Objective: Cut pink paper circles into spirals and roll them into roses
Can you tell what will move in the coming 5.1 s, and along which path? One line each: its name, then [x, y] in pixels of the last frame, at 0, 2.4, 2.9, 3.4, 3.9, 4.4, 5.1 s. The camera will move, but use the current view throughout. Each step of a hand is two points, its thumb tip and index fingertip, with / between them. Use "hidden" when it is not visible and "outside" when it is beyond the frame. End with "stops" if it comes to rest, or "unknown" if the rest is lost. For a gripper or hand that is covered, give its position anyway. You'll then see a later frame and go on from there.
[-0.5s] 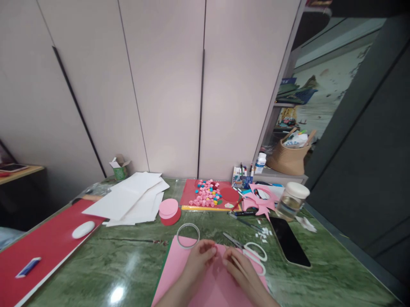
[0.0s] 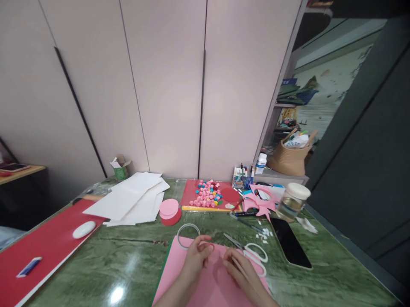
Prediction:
pink paper circle: [169, 207] [169, 207] [169, 207] [169, 207] [170, 211] [168, 208] [203, 201]
right hand: [225, 261]/[226, 268] [224, 266]/[223, 268] [224, 267]/[224, 269] [226, 266]/[224, 269] [226, 266]/[224, 269] [227, 267]/[223, 265] [251, 241]/[250, 239]

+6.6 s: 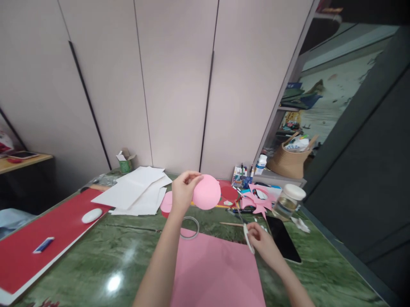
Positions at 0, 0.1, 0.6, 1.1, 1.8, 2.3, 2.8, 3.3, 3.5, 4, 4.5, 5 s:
pink paper circle: [206, 192] [204, 193] [218, 205] [235, 179] [229, 172] [229, 173] [225, 173] [226, 174] [225, 174] [219, 174] [218, 176] [215, 176]
white-handled scissors: [245, 230] [245, 224] [238, 206] [260, 198] [251, 205] [252, 205] [251, 205] [251, 205] [250, 205] [248, 205] stops
left hand: [202, 177]/[201, 176] [202, 177]/[201, 177] [218, 188]/[217, 185] [222, 187]/[221, 175] [214, 182]/[213, 174] [215, 182]/[213, 172] [213, 182]/[213, 171] [214, 183]/[214, 171] [214, 183]/[214, 171] [212, 182]/[214, 171] stops
right hand: [247, 234]/[247, 234] [245, 227]/[244, 228] [226, 202]/[234, 201] [250, 195]/[253, 199] [243, 207]/[251, 210] [244, 207]/[252, 210] [243, 208]/[251, 211] [242, 207]/[250, 210] [243, 207]/[251, 210] [242, 207]/[250, 211] stops

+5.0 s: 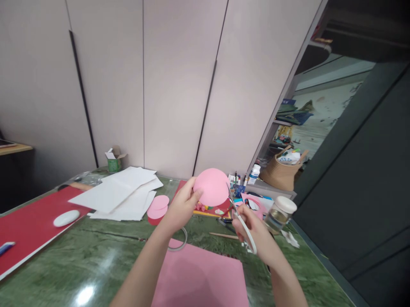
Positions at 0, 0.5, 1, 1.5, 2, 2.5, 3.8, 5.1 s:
pink paper circle: [211, 187] [211, 187] [210, 188] [211, 190] [210, 190] [210, 194] [208, 196] [211, 193]

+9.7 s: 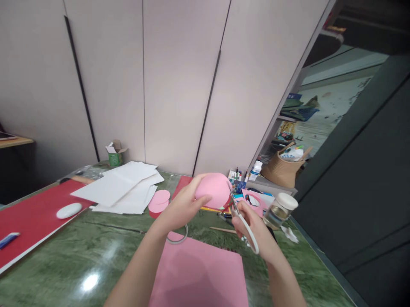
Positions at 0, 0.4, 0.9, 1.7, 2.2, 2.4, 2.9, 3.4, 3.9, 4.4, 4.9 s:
left hand: [209, 195]/[213, 175] [207, 193]/[210, 174] [205, 187]/[207, 172] [206, 189]/[210, 174] [204, 185]/[208, 173] [204, 188]/[209, 176] [204, 187]/[209, 175] [202, 184]/[208, 174] [204, 187]/[210, 176] [203, 184]/[208, 175] [208, 190]/[208, 168]

